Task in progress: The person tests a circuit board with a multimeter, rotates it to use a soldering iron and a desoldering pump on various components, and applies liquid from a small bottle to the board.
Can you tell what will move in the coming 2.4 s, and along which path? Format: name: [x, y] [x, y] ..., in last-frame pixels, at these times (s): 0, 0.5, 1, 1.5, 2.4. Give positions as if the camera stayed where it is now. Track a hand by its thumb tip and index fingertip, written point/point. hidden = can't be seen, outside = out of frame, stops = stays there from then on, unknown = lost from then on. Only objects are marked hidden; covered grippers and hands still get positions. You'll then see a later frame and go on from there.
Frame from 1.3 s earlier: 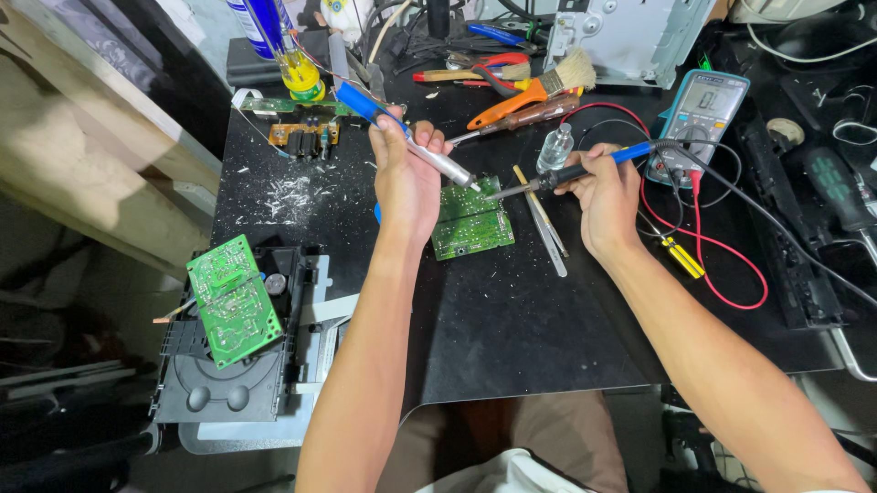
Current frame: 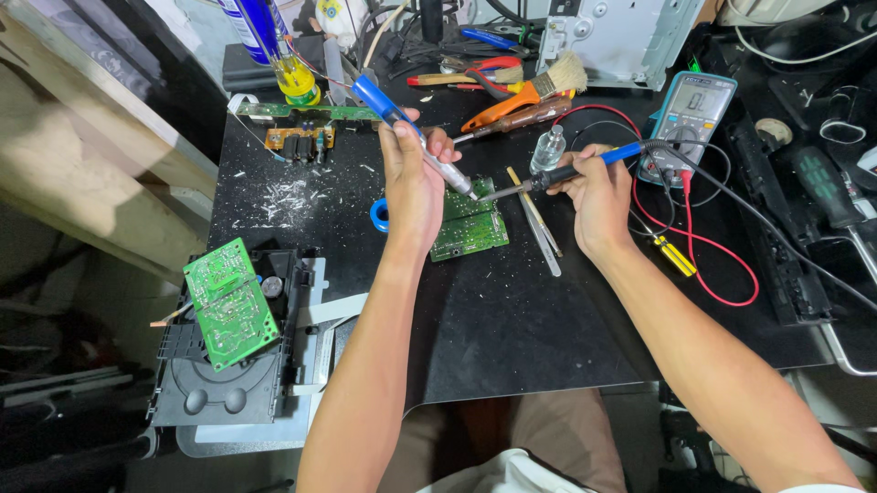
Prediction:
blue and silver desoldering pump: [415, 140] [427, 141] [341, 152] [290, 162] [380, 155]
left hand: [397, 124]/[418, 116] [416, 124]/[432, 115] [245, 149]/[342, 159] [242, 151]/[286, 153] [368, 141]/[365, 120]

